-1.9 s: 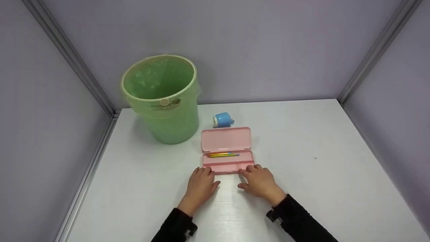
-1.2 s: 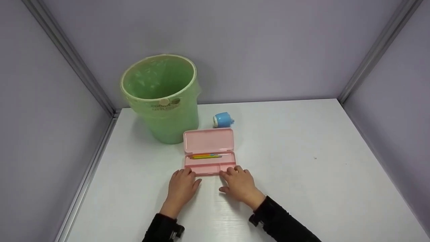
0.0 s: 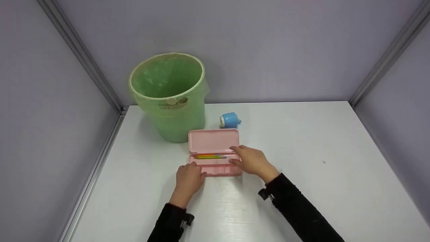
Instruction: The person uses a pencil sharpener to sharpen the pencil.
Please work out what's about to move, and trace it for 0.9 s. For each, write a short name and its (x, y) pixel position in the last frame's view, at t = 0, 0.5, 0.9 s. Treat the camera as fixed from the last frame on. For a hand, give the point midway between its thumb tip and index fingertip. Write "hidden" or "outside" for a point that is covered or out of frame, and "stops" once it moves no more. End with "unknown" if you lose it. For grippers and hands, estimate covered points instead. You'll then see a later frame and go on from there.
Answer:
left hand: (203, 172) (211, 161) (215, 163)
right hand: (230, 154) (231, 132) (225, 123)

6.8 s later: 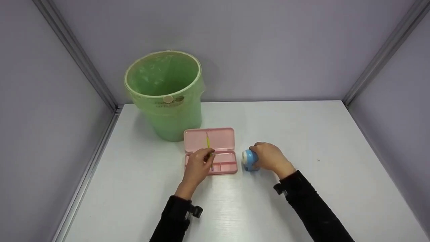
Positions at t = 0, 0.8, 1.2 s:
yellow-green pencil: (210, 149) (219, 158) (226, 162)
left hand: (216, 152) (218, 159) (223, 164)

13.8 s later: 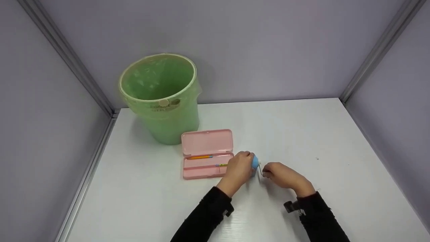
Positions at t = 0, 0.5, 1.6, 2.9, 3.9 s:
right hand: (263, 174) (263, 168) (263, 153) (263, 150) (261, 148)

